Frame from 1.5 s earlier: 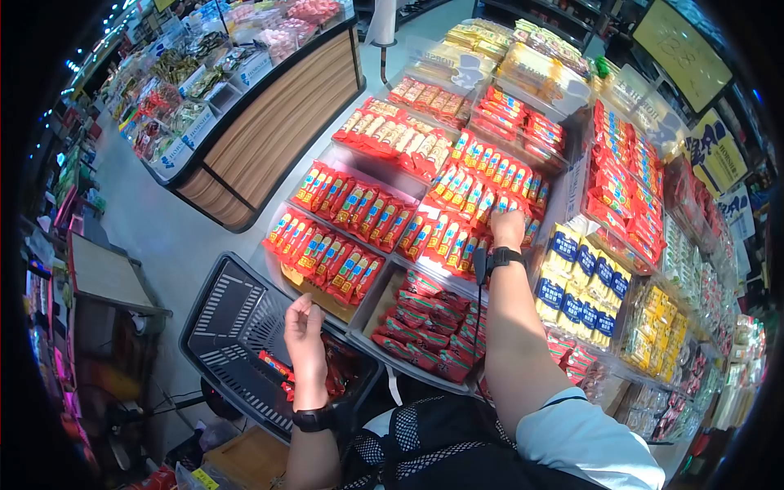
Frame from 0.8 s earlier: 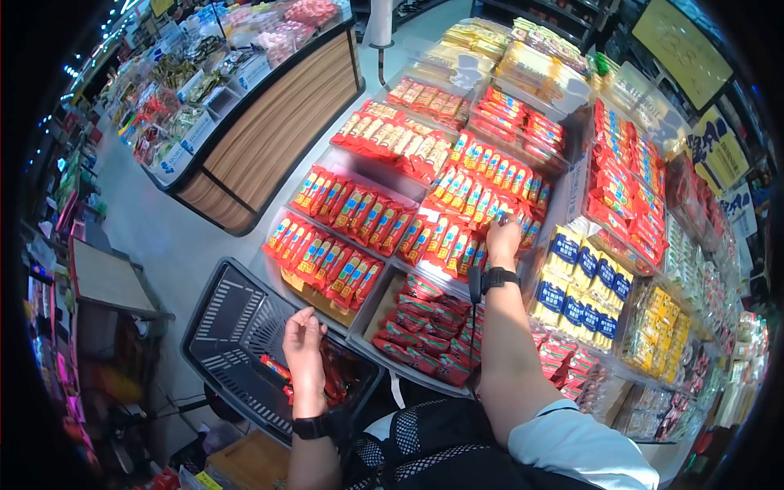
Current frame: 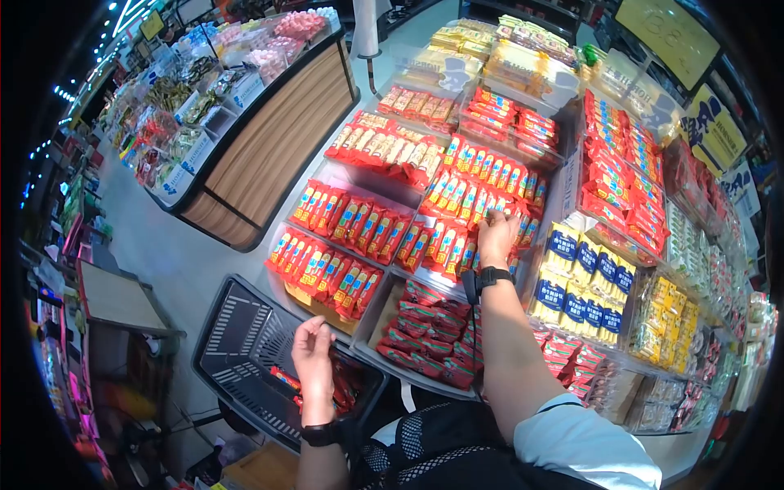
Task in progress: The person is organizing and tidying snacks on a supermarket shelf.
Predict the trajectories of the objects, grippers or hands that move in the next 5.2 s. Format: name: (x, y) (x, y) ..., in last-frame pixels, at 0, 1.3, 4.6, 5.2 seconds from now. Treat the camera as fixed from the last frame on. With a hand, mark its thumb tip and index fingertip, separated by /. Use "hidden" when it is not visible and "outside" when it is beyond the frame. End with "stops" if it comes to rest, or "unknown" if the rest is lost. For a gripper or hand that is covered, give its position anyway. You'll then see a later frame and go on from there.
left hand: (332, 323)/(330, 314) (469, 218)/(475, 208) unknown

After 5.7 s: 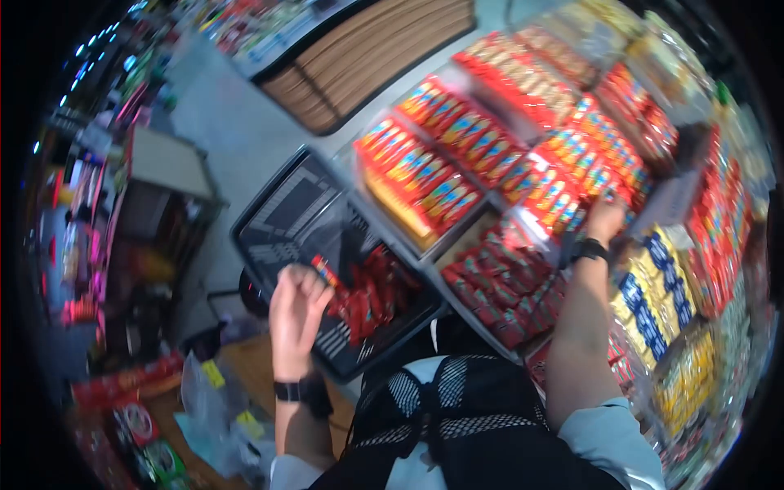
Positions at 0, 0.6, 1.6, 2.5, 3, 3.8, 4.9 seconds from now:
bunch of red snack packets: hidden (378, 278) (344, 294) (345, 278) (396, 256) (444, 240) (475, 235)
red snack bar packet: hidden hidden hidden (351, 310) (392, 304) (424, 306) (445, 295)
left hand: (305, 256)/(314, 267) (403, 290)/(389, 251) (328, 282)/(316, 264) (329, 247)/(333, 232) (397, 242)/(389, 213) (448, 256)/(445, 231) (477, 235)/(475, 231)
right hand: (614, 191)/(622, 191) (597, 192)/(603, 181) (619, 197)/(627, 200) (602, 182)/(611, 180) (414, 257)/(413, 234) (465, 267)/(473, 235) (485, 261)/(491, 237)

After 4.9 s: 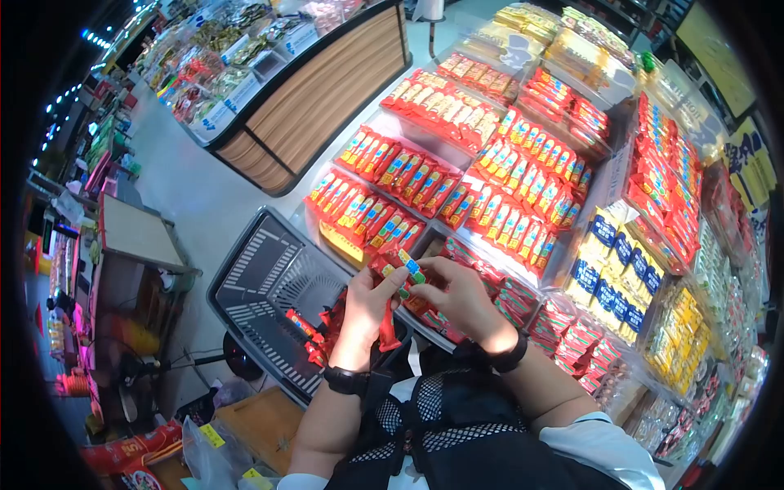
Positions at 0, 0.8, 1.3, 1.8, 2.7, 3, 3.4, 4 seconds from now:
bunch of red snack packets: (399, 268) (418, 250) (441, 237) (560, 189) stops
red snack bar packet: (387, 326) (410, 311) (424, 305) (395, 316) stops
left hand: (400, 268)/(400, 265) (421, 251)/(419, 256) (444, 247)/(444, 245) (408, 260)/(412, 253) (403, 259)/(407, 255) (401, 261)/(404, 257) (401, 262)/(405, 258) (409, 263)/(410, 258)
right hand: (413, 288)/(415, 267) (423, 286)/(430, 258) (457, 258)/(470, 245) (555, 195)/(568, 197) (550, 197)/(562, 195) (550, 196)/(560, 194) (553, 192)/(555, 193) (555, 188)/(565, 186)

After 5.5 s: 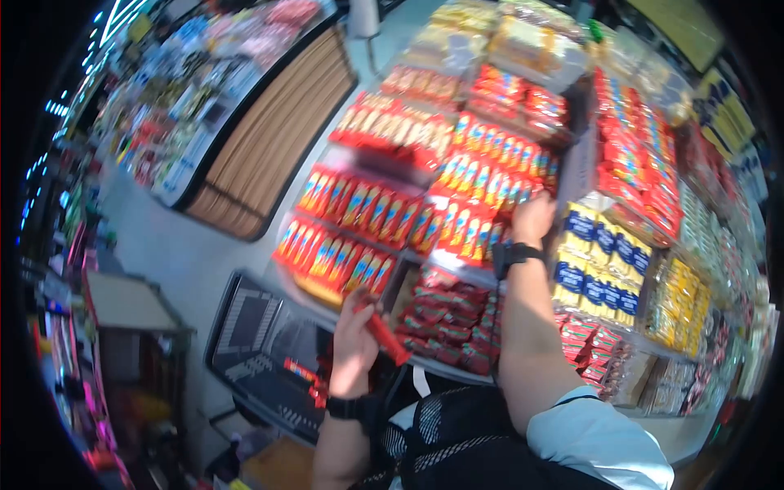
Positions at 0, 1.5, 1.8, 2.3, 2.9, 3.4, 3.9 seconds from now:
left hand: (367, 304)/(365, 284) (298, 325)/(297, 311) (277, 346)/(275, 337) (282, 363)/(281, 356) (287, 367)/(287, 360) stops
right hand: (532, 194)/(537, 190) (537, 188)/(549, 181) (535, 187)/(545, 191) (534, 202)/(541, 201) (522, 222)/(531, 213) (522, 206)/(527, 204) (510, 208)/(516, 203)

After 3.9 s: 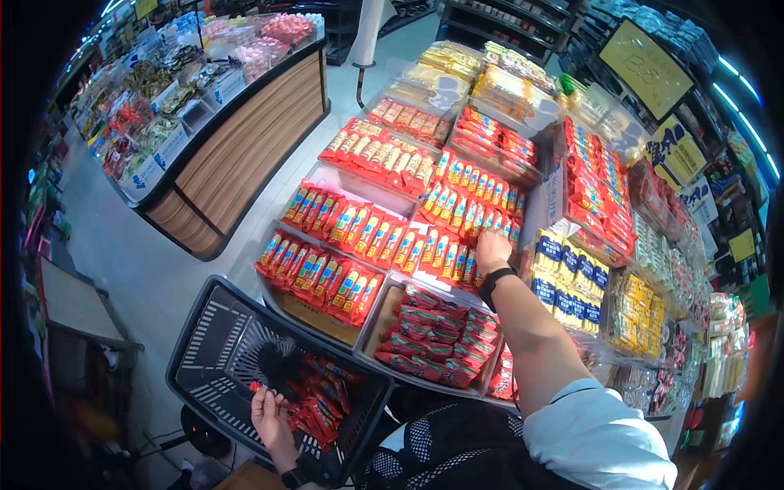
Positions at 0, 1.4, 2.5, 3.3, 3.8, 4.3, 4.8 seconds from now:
bunch of red snack packets: hidden (320, 378) (320, 394) (373, 350) (347, 363) (360, 361) (369, 357)
red snack bar packet: hidden hidden (332, 384) (409, 300) (427, 253) (415, 250) (438, 245)
left hand: (266, 391)/(265, 385) (335, 391)/(315, 372) (287, 377)/(280, 367) (377, 330)/(356, 314) (341, 341)/(330, 328) (355, 339)/(344, 326) (365, 336)/(354, 324)
right hand: (486, 235)/(490, 231) (375, 343)/(368, 336) (327, 380)/(312, 368) (411, 298)/(407, 298) (415, 250)/(416, 257) (406, 248)/(407, 253) (423, 245)/(420, 251)

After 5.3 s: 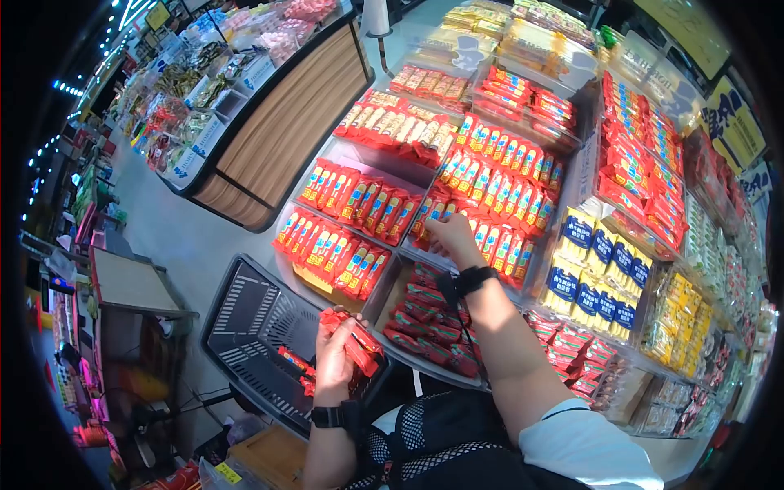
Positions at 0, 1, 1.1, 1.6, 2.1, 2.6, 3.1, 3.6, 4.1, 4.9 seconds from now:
bunch of red snack packets: (352, 339) (350, 329) (349, 326) (350, 340) (348, 339) (353, 339) (367, 317) (373, 317) (372, 329) (399, 287)
red snack bar packet: hidden hidden (353, 316) (451, 228) (445, 219) (444, 219) (444, 224) (444, 224) (444, 224) hidden
red snack bar packet: hidden hidden hidden hidden hidden hidden (367, 292) (379, 284) (460, 224) (463, 224)
left hand: (350, 318)/(345, 306) (341, 309)/(333, 292) (345, 305)/(337, 288) (342, 315)/(338, 302) (341, 313)/(339, 302) (347, 314)/(344, 299) (362, 294)/(359, 263) (377, 288)/(369, 271) (370, 296)/(366, 279) (393, 269)/(384, 243)
right hand: (424, 218)/(432, 229) (375, 296)/(383, 290) (369, 327)/(372, 309) (439, 228)/(440, 231) (436, 216)/(441, 219) (434, 215)/(446, 211) (383, 306)/(386, 281) (393, 298)/(397, 290) (455, 228)/(457, 231) (436, 245)/(448, 234)

